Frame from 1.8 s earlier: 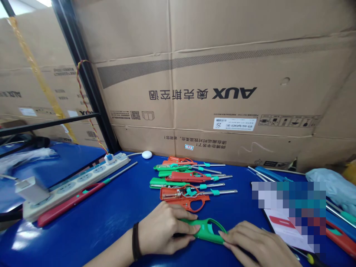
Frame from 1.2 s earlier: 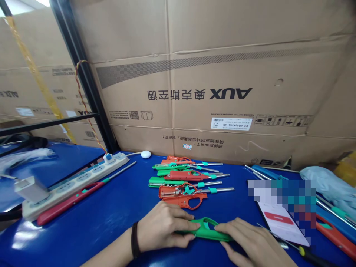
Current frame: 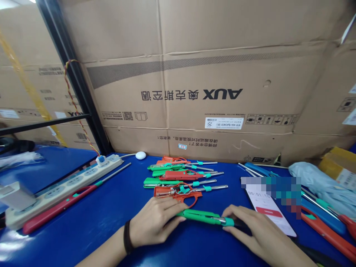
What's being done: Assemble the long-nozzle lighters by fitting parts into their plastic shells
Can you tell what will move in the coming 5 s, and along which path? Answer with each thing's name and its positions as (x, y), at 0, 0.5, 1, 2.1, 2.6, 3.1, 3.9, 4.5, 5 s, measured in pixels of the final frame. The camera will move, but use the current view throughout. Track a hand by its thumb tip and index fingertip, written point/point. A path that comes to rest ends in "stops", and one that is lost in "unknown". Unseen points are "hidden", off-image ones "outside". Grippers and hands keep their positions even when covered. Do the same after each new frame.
green long-nozzle lighter: (205, 217) (203, 213) (206, 217) (205, 233) (203, 233) (203, 235) (202, 233) (202, 230) (203, 223)
left hand: (184, 220)/(191, 211) (181, 212)/(187, 204) (184, 216)/(190, 208) (198, 242)/(193, 234) (196, 240)/(192, 234) (199, 244)/(198, 234) (198, 242)/(201, 235) (197, 240)/(203, 220) (197, 234)/(200, 215)
right hand: (229, 227)/(223, 220) (226, 223)/(218, 216) (221, 226)/(215, 212) unknown

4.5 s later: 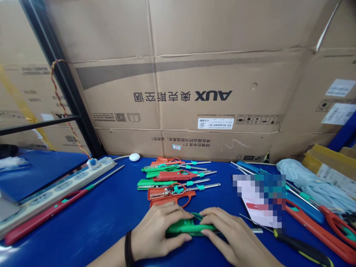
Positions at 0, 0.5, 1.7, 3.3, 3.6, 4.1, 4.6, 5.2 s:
green long-nozzle lighter: (195, 228) (195, 222) (195, 222) (195, 228) (197, 227) (197, 228) (195, 236) (198, 235)
left hand: (190, 239)/(195, 218) (190, 232)/(193, 214) (188, 232)/(194, 217) (186, 238)/(195, 223) (188, 236)/(195, 218) (189, 237)/(187, 225) (193, 250)/(169, 231) (188, 239)/(168, 232)
right hand: (207, 230)/(201, 230) (204, 236)/(200, 238) (207, 240)/(199, 234) (204, 233)/(200, 235) (205, 235)/(198, 227) (212, 236)/(204, 229) unknown

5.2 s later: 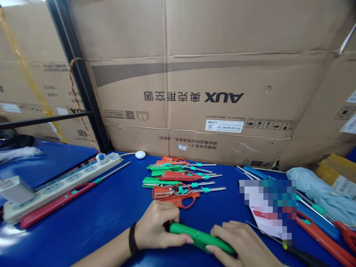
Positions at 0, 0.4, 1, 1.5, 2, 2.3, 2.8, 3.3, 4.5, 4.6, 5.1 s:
green long-nozzle lighter: (202, 238) (202, 240) (202, 242) (202, 216) (200, 225) (202, 212) (199, 215) (197, 222) (197, 209) (198, 206) (188, 240)
left hand: (192, 240)/(173, 232) (192, 242)/(176, 237) (199, 252)/(195, 235) (187, 220)/(185, 214) (190, 229)/(184, 224) (187, 217)/(186, 208) (187, 219)/(190, 203) (194, 237)/(191, 208) (177, 209)/(176, 194) (160, 186)/(159, 189) (149, 222)/(150, 217)
right hand: (209, 245)/(212, 245) (209, 248)/(212, 248) (213, 254)/(210, 244) (223, 226)/(218, 214) (222, 226)/(214, 223) (228, 224)/(221, 198) (225, 225)/(216, 218) (222, 236)/(212, 222) (222, 228)/(212, 215) (222, 225)/(213, 212) (211, 248)/(208, 241)

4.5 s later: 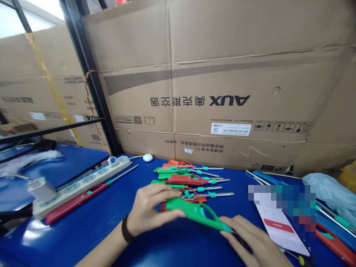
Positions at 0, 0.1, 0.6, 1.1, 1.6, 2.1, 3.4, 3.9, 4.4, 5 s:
green long-nozzle lighter: (202, 214) (204, 211) (195, 245) (201, 247) (208, 249) (208, 249) (209, 256) (234, 253) (227, 247) (228, 250)
black and yellow screwdriver: (303, 263) (303, 263) (303, 263) (303, 263) (303, 263) (303, 263) hidden (232, 171) (223, 192) (230, 197)
left hand: (183, 214)/(182, 198) (166, 190)/(166, 192) (156, 224)/(157, 219) (157, 225)/(156, 228) (172, 241)/(170, 244) (175, 240)/(174, 248) (172, 257)/(180, 242) (203, 241)/(206, 227) (205, 233)/(209, 233) (203, 251)/(205, 239)
right hand: (229, 236)/(218, 221) (229, 233)/(220, 218) (218, 255)/(215, 249) unknown

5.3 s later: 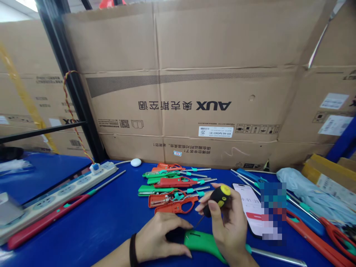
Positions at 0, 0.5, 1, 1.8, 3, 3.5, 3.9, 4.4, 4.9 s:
green long-nozzle lighter: (212, 246) (214, 245) (211, 244) (208, 244) (207, 244) (207, 244) (212, 250) (213, 261) (212, 258)
black and yellow screwdriver: (215, 201) (217, 199) (210, 201) (201, 204) (201, 204) (198, 205) (194, 209) (194, 211) (197, 211)
left hand: (193, 264)/(194, 232) (191, 256)/(197, 234) (193, 256)/(196, 226) (195, 258)/(196, 231) (194, 255)/(195, 231) (194, 253)/(196, 235) (194, 254)/(197, 239) outside/(203, 252) (200, 266)/(201, 249)
right hand: (212, 198)/(214, 187) (211, 198)/(215, 187) (205, 200)/(208, 189) (196, 204)/(200, 193) (195, 207)/(198, 194) (193, 207)/(190, 199) (195, 207)/(189, 198) (194, 203)/(191, 204) (202, 200)/(192, 202)

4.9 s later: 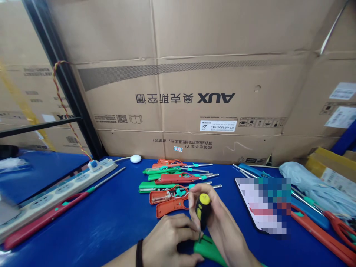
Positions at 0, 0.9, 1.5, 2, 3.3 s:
green long-nozzle lighter: (216, 254) (217, 247) (213, 244) stops
black and yellow screwdriver: (203, 210) (198, 224) (200, 210) stops
left hand: (204, 262)/(205, 245) (199, 251)/(200, 239) stops
right hand: (207, 197)/(195, 200) (196, 221)/(188, 214) (202, 202)/(195, 200) (205, 198)/(191, 201) (207, 200)/(192, 202)

